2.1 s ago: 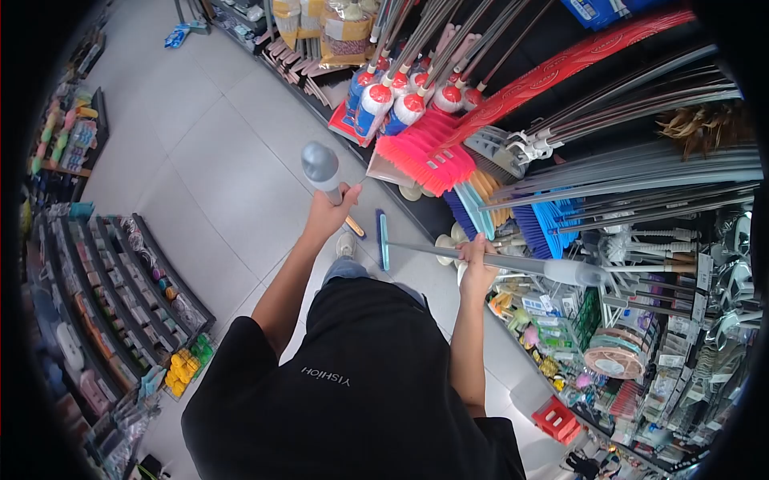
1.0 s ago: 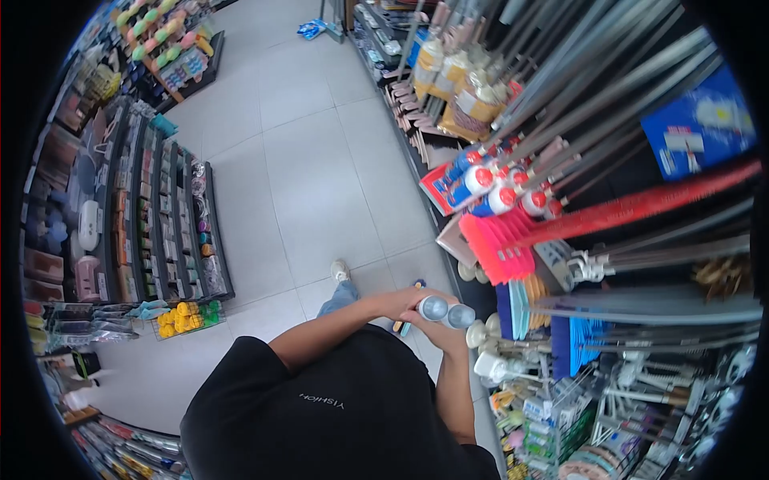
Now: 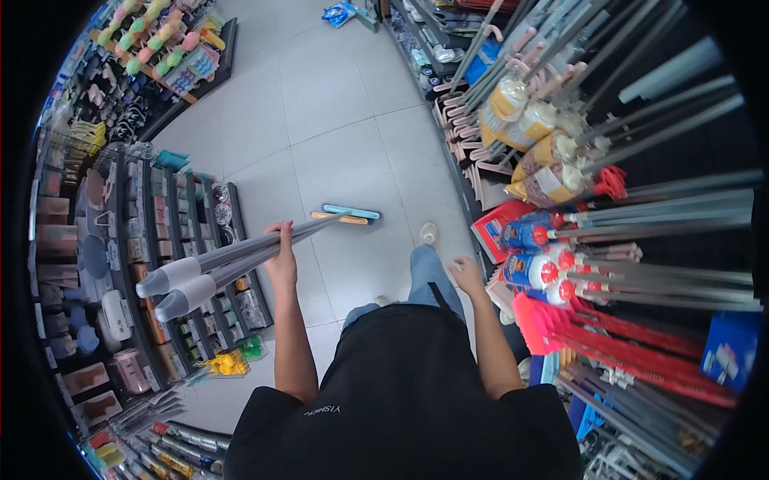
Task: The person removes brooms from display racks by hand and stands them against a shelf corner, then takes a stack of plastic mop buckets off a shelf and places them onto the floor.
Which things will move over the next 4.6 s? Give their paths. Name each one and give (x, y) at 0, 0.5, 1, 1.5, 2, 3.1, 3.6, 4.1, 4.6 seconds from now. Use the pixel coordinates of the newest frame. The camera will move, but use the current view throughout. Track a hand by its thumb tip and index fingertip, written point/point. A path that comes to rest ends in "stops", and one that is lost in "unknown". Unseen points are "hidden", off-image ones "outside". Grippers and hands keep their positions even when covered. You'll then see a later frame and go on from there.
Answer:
orange-headed broom with grey handle: (262, 254) (260, 210) (283, 118) (262, 38) outside outside outside stops
light-blue broom with purple bristles: (255, 246) (252, 200) (278, 110) (264, 32) outside outside outside stops
left hand: (287, 225)/(288, 227) (284, 133)/(283, 137) (292, 43)/(289, 47) outside outside outside outside stops
right hand: (448, 266)/(456, 260) (480, 205)/(482, 211) (427, 88)/(429, 93) (420, 64)/(422, 67) (416, 30)/(417, 32) outside stops

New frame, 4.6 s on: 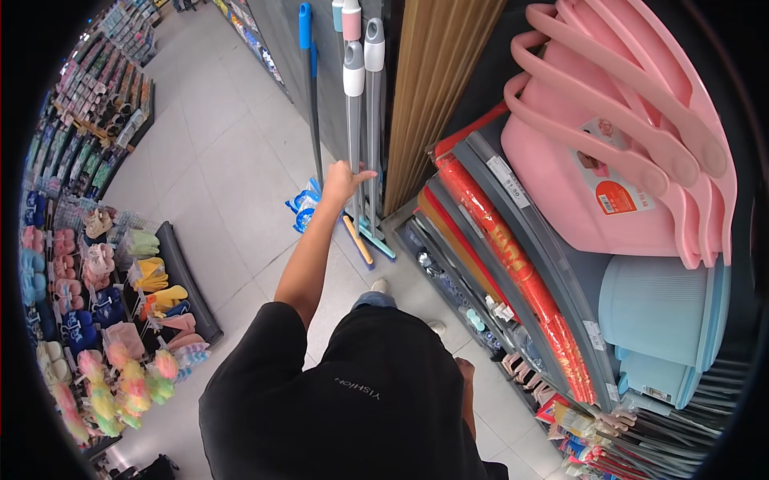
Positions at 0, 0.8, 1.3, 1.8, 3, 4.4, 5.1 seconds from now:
left hand: (376, 173)/(358, 168) (375, 172)/(353, 162) (363, 172)/(353, 160) (344, 292)/(342, 290) (437, 374)/(432, 367) (539, 473)/(537, 470) (531, 478)/(530, 474)
right hand: (456, 358)/(455, 357) (454, 361)/(455, 359) (453, 359)/(453, 358) (453, 360)/(452, 358) (420, 460)/(416, 457) outside outside

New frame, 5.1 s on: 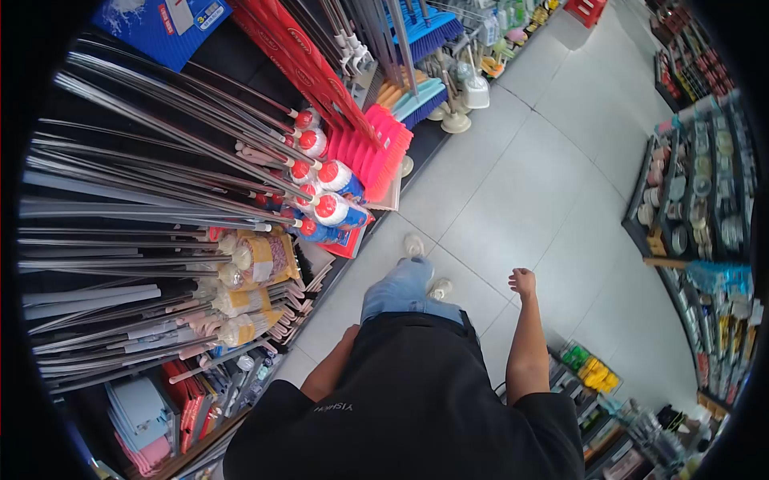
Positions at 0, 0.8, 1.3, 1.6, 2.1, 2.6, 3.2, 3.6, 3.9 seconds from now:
light-blue broom with purple bristles: hidden hidden outside outside outside outside outside (521, 25) (518, 93)
left hand: (366, 334)/(361, 333) (384, 236)/(382, 240) (441, 221)/(440, 223) (445, 199)/(446, 203) (460, 213)/(461, 217) (469, 223)/(471, 227) (479, 247)/(482, 249) (478, 167)/(480, 169) (455, 165)/(456, 149)
right hand: (514, 269)/(512, 271) (477, 99)/(475, 106) outside outside outside outside outside outside outside

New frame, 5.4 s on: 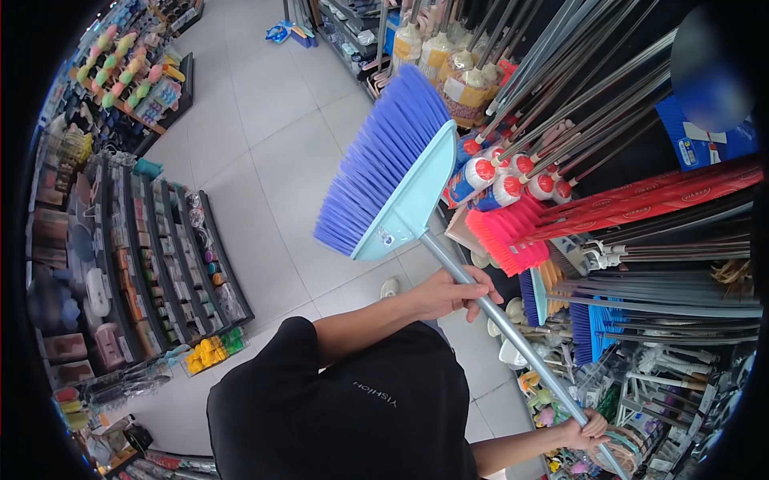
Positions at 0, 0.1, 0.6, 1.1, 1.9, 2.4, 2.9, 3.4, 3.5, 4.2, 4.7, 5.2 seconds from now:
light-blue broom with purple bristles: (481, 300) (479, 297) (471, 293) (461, 297) (470, 290) (470, 287) (460, 294) (535, 367) (544, 352) (485, 297) (501, 309) (503, 314)
light-blue broom with purple bristles: (625, 305) (625, 305) (625, 305) (625, 305) (625, 305) (625, 305) (625, 305) (625, 305) (625, 305) (625, 305) (625, 305) (665, 283)
left hand: (481, 288)/(491, 287) (482, 289)/(492, 288) (474, 291)/(487, 288) (464, 297)/(480, 290) (468, 284)/(484, 282) (465, 280)/(472, 285) (435, 247)/(441, 257) (439, 291)/(439, 296) (447, 295)/(449, 294) (497, 298)/(483, 304) (512, 304)/(496, 309) (510, 302)/(499, 310)
right hand: (611, 437)/(594, 437) (610, 434)/(594, 435) (613, 429)/(597, 430) (610, 444)/(593, 443) (608, 455)/(593, 453) (610, 454)/(592, 453) outside (622, 440)/(606, 433) (608, 385)/(579, 385) (570, 339)/(565, 330) (645, 341)/(646, 341) (666, 310)/(662, 311)

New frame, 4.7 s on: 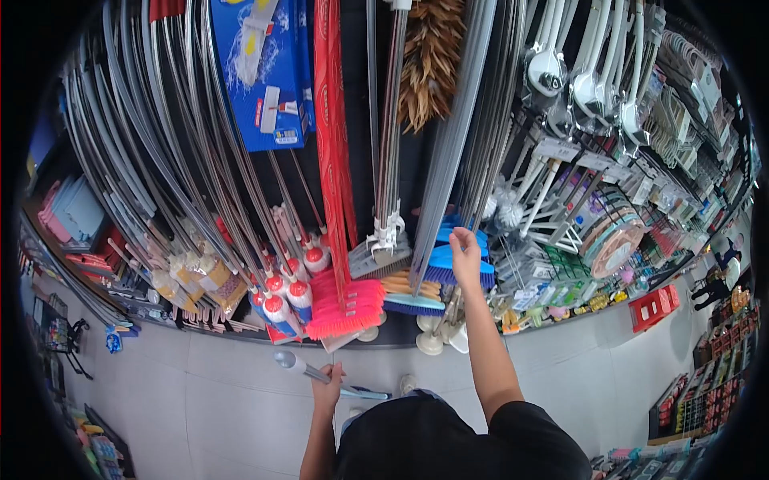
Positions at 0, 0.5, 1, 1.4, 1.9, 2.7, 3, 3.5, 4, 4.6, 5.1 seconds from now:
light-blue broom with purple bristles: (327, 380) (327, 383) (335, 390) (330, 389) (326, 392) (325, 409) (336, 405) (328, 404) (311, 413) (309, 404) (331, 392)
light-blue broom with purple bristles: (443, 192) (448, 170) (462, 171) (505, 224) (514, 284) (417, 320) (427, 342) (420, 351) (435, 325) (365, 315) (356, 363)
left hand: (339, 364)/(342, 376) (335, 366)/(342, 376) (335, 372)/(344, 381) (338, 372)/(342, 385) (336, 370)/(340, 378) (333, 390)/(325, 378) (340, 392)/(327, 377) (332, 389)/(333, 386) (318, 392)/(322, 392) (320, 385)/(322, 384) (347, 385)/(336, 372)
right hand: (452, 235)/(456, 231) (440, 195)/(443, 198) (436, 208)/(437, 225) (464, 232)/(466, 251) (536, 244)/(532, 271) (578, 263)/(569, 284) (583, 271)/(570, 287) (579, 273)/(569, 295) (428, 298)/(432, 321) (325, 353)/(338, 363) (328, 375)/(318, 366)

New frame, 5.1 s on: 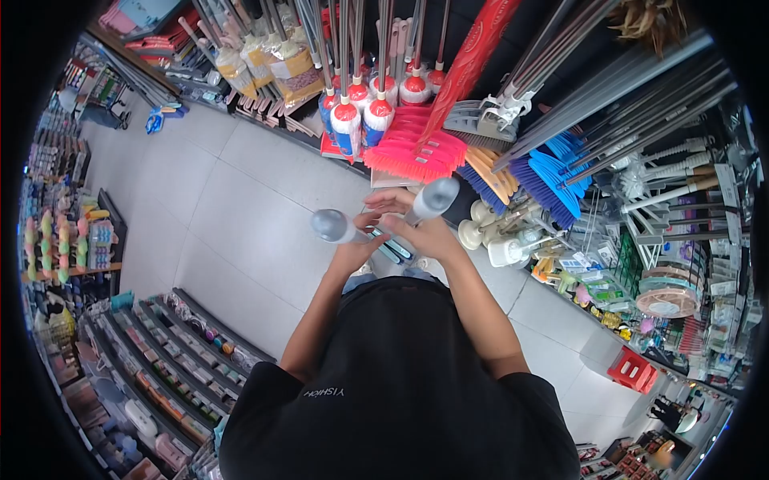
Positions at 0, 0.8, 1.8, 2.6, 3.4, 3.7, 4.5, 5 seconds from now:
light-blue broom with purple bristles: (363, 235) (386, 222) (374, 194) (367, 191) (255, 237) (189, 263) (148, 243) (143, 207)
light-blue broom with purple bristles: (411, 218) (420, 235) (390, 205) (380, 197) (254, 230) (187, 254) (150, 234) (150, 199)
left hand: (386, 236)/(381, 215) (416, 232)/(416, 211) (415, 211)/(411, 203) (417, 187)/(409, 185) (283, 217)/(282, 221) (197, 237)/(201, 241) (156, 220)/(158, 225) (156, 187)/(157, 190)
right hand: (383, 221)/(375, 202) (376, 244)/(386, 219) (420, 219)/(428, 180) (466, 258)/(466, 262) (446, 266)/(445, 272) (407, 251)/(409, 253) (340, 194)/(347, 198) (257, 128)/(262, 130)

